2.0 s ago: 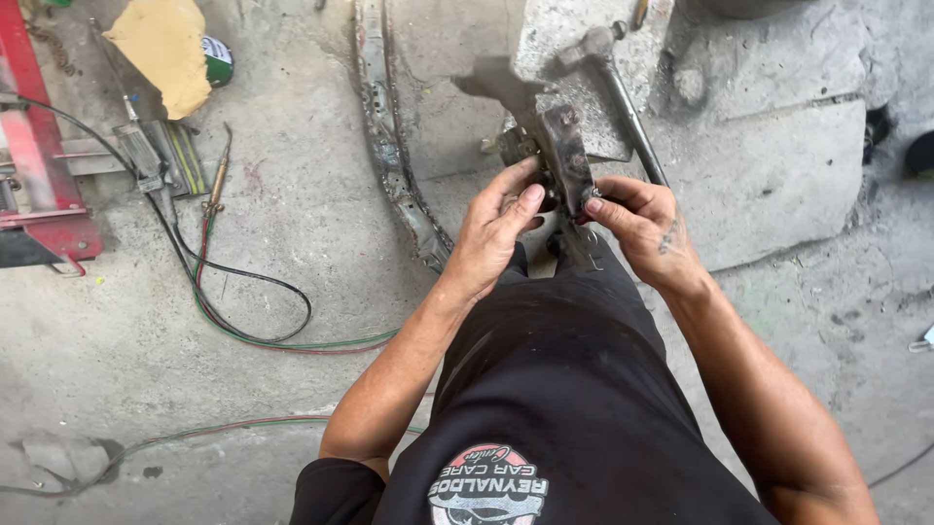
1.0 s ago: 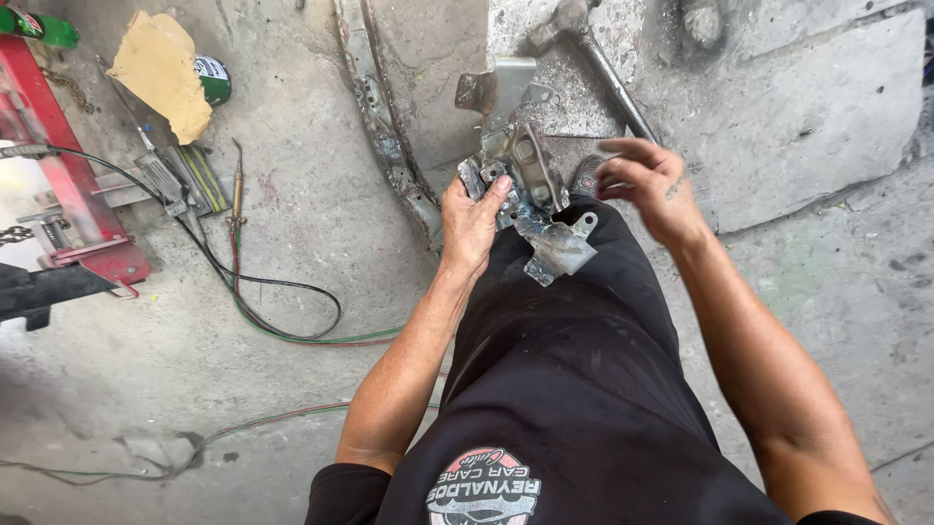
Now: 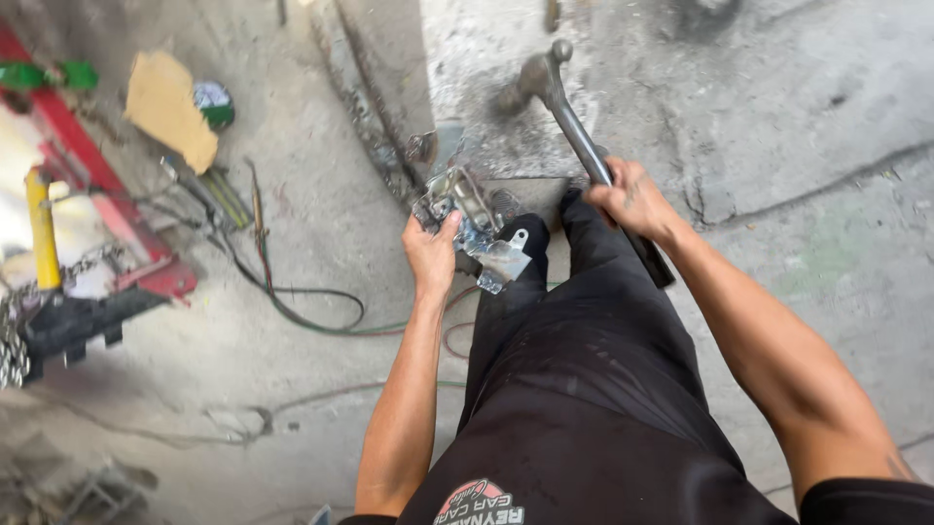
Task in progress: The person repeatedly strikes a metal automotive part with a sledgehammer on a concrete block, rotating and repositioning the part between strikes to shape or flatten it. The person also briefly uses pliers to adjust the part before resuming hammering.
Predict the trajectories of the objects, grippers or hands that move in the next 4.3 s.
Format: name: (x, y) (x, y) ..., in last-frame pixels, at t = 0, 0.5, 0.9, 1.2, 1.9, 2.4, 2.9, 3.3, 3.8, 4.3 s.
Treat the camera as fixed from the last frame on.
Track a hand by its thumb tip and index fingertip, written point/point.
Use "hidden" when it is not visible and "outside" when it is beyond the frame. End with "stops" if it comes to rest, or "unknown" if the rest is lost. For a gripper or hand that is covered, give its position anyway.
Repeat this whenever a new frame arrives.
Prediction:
bent sheet-metal car bracket: (464, 204) (581, 126) (576, 130) stops
heavy ball-peen hammer: (575, 134) (705, 292) (615, 264) (616, 237) (677, 275) (659, 251) (646, 240) (618, 216) stops
left hand: (456, 215)/(446, 203) (567, 133)/(563, 108) (559, 138)/(556, 112) stops
right hand: (592, 195)/(600, 192) (653, 339)/(656, 349) (586, 298)/(591, 302) (590, 267)/(597, 277) (615, 275)/(611, 287) (611, 273)/(610, 286) (605, 273)/(605, 285) (593, 256)/(597, 261) (604, 247)/(604, 250) (604, 245)/(611, 252)

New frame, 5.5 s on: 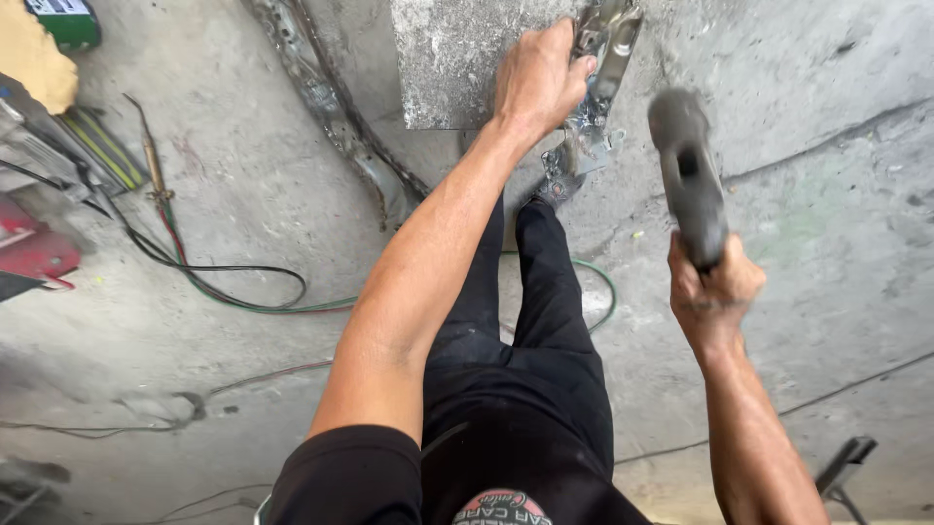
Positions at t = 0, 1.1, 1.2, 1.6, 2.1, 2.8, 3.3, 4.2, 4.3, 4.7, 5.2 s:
bent sheet-metal car bracket: (606, 61) (627, 42) (631, 32) (630, 36) (624, 40) (581, 108) (586, 110) (585, 127) (584, 119) (581, 123) (576, 110)
heavy ball-peen hammer: (696, 197) (779, 254) (689, 175) (762, 238) (653, 153) (685, 172) (676, 120) (650, 123) (666, 117) (668, 134) (666, 181)
left hand: (592, 57)/(568, 59) (603, 51)/(597, 39) (604, 47)/(598, 23) (607, 50)/(599, 35) (602, 51)/(585, 53) (568, 119)/(543, 98) (567, 123)/(546, 113) (567, 122)/(553, 115) (571, 124)/(546, 104) (567, 122)/(544, 119) (559, 118)/(544, 127)
right hand: (679, 239)/(702, 249) (719, 215)/(737, 225) (713, 198)/(731, 208) (703, 209)/(725, 216) (676, 197)/(692, 207) (665, 230)/(671, 222) (677, 177)/(691, 174) (667, 187)/(690, 199) (662, 174)/(681, 192) (660, 183)/(668, 201) (655, 247)/(677, 242)

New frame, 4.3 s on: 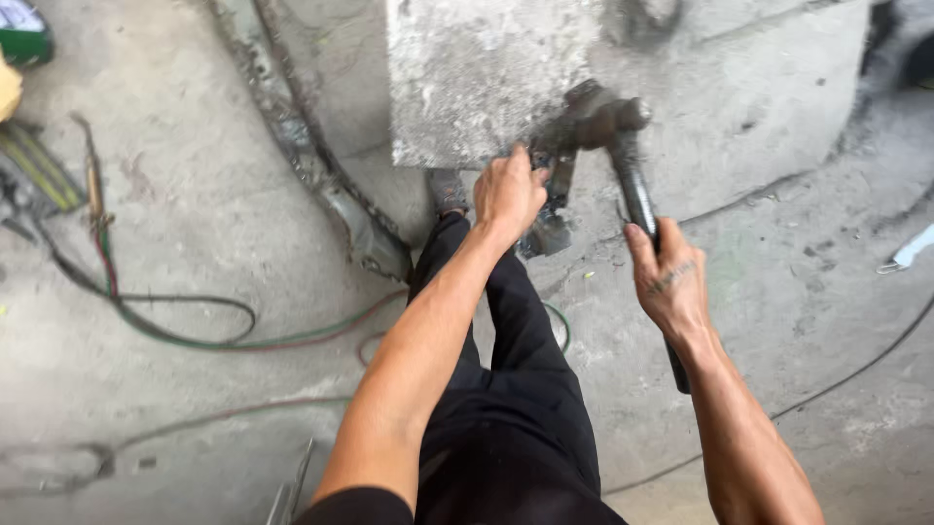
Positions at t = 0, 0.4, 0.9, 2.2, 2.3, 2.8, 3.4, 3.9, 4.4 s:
bent sheet-metal car bracket: (555, 172) (552, 175) (547, 163) (554, 157) (560, 146) (560, 148) (554, 151) (549, 154) (554, 149)
heavy ball-peen hammer: (629, 175) (633, 190) (637, 231) (617, 194) (639, 208) (636, 211) (704, 245) (661, 241) (610, 214)
left hand: (543, 175)/(521, 157) (540, 174)/(518, 169) (532, 169)/(518, 176) (544, 151)/(536, 160) (546, 139)/(538, 151) (554, 130)/(536, 141) (538, 152)/(525, 162) (535, 150)/(516, 158) (541, 150)/(523, 151)
right hand: (627, 223)/(642, 240) (625, 231)/(630, 247) (622, 288)/(640, 283) (620, 250)/(642, 255) (637, 261)/(658, 267) (632, 260)/(654, 270) (657, 277)/(666, 289) (621, 264)/(635, 280) (598, 256)/(615, 271)

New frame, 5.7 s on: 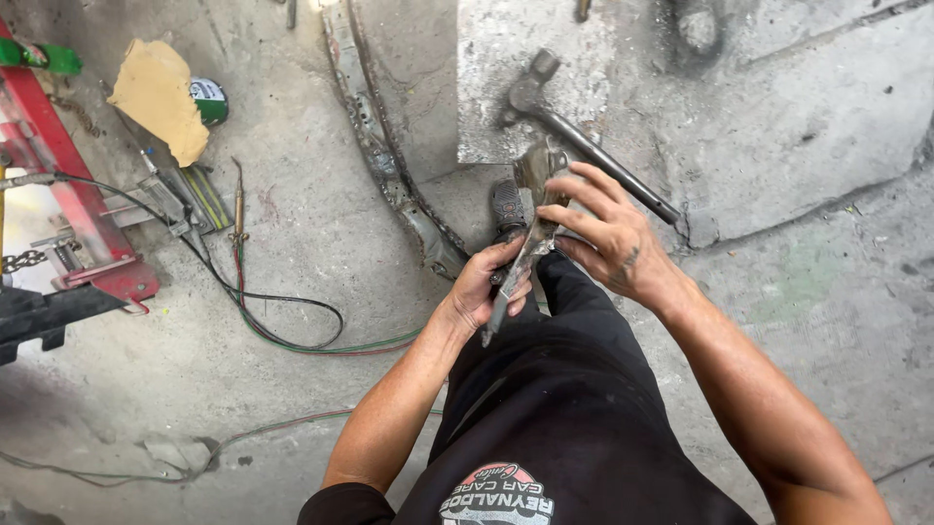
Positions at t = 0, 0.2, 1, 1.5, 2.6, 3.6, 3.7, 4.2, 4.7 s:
bent sheet-metal car bracket: (536, 226) (524, 252) (505, 204) (458, 140) (472, 160) (474, 148) (482, 141) stops
heavy ball-peen hammer: (578, 140) (578, 140) (578, 140) (566, 134) (528, 145) (522, 113) (516, 108) (520, 108) (526, 103)
left hand: (513, 235)/(526, 261) (518, 250)/(542, 301) (503, 224)/(495, 208) (461, 154)/(454, 152) (478, 163)/(468, 167) (483, 142)/(460, 149) (488, 144)/(481, 148) stops
right hand: (562, 244)/(548, 212) (573, 233)/(567, 218) (540, 199)/(539, 200) (603, 188)/(613, 163) (566, 174)/(589, 173) (562, 136)/(594, 130) (567, 135)/(601, 127) (575, 127)/(607, 120) (589, 122)/(615, 120)

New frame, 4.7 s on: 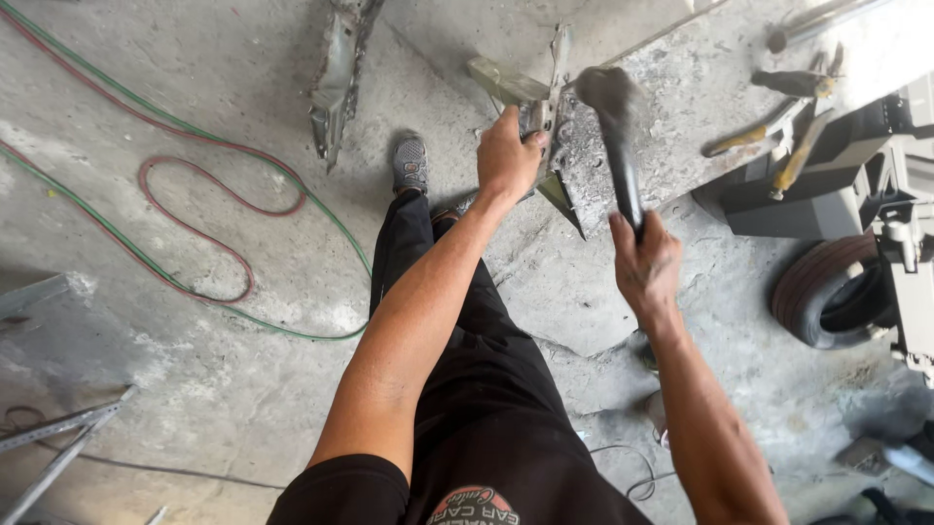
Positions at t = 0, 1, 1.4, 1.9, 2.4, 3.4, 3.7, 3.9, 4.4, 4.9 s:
bent sheet-metal car bracket: (543, 117) (544, 117) (545, 118) (546, 116) (543, 121) (548, 99) stops
heavy ball-peen hammer: (619, 153) (614, 172) (632, 169) (624, 159) (631, 182) (639, 202) (614, 173) (654, 201) (636, 197) (599, 209)
left hand: (545, 126)/(533, 126) (550, 128)/(532, 113) (552, 124)/(533, 116) (550, 128)/(532, 111) (546, 129)/(533, 124) (551, 102)/(536, 92) (564, 99)/(553, 77) (559, 101)/(539, 94) (559, 104)/(544, 99) (564, 96)/(545, 86)
right hand: (624, 222)/(632, 240) (617, 234)/(632, 250) (628, 233)/(634, 251) (616, 222)/(619, 241) (613, 235)/(614, 248) (613, 262)/(625, 275) (606, 224)/(623, 245) (628, 263)/(631, 277) (611, 254)/(620, 273) (595, 259)/(612, 269)

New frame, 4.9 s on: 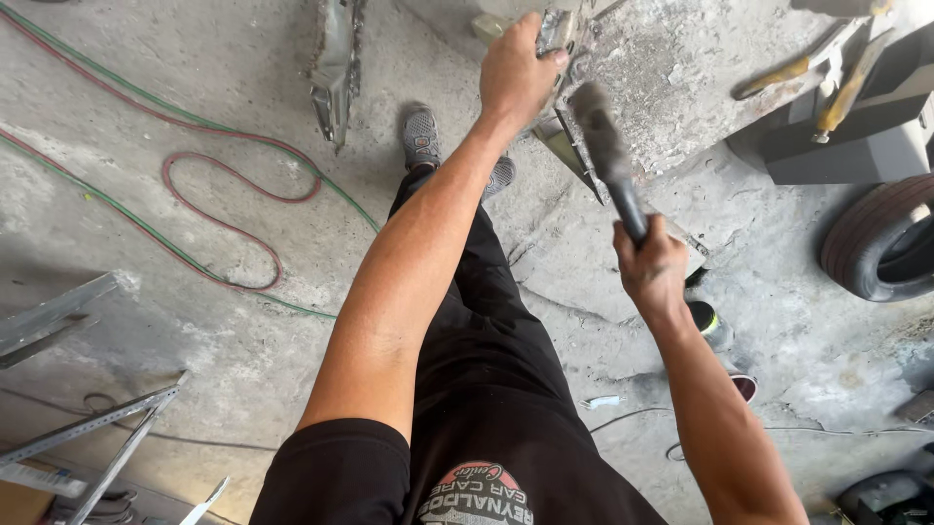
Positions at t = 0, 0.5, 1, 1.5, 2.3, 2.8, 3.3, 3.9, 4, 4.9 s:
bent sheet-metal car bracket: (559, 41) (556, 38) (555, 39) (527, 72) (631, 219) (643, 241) (620, 248) (626, 245) (631, 249) (622, 251)
heavy ball-peen hammer: (614, 168) (603, 157) (617, 123) (686, 119) outside stops
left hand: (572, 42)/(551, 33) (571, 45)/(549, 14) (563, 53)/(550, 27) (520, 75)/(519, 43) (564, 214)/(604, 205) (585, 296)/(615, 238) (562, 317)/(587, 263) (553, 304)/(573, 257) (558, 306)/(578, 261) (552, 265)/(577, 256)
right hand: (617, 223)/(637, 232) (614, 216)/(634, 225) (620, 185)/(635, 206) (651, 148)/(634, 179) (663, 224)/(642, 235) (667, 242)/(645, 219) (645, 256)/(626, 238) (641, 265)/(627, 244) (642, 273)/(629, 248) (653, 266)/(625, 241)

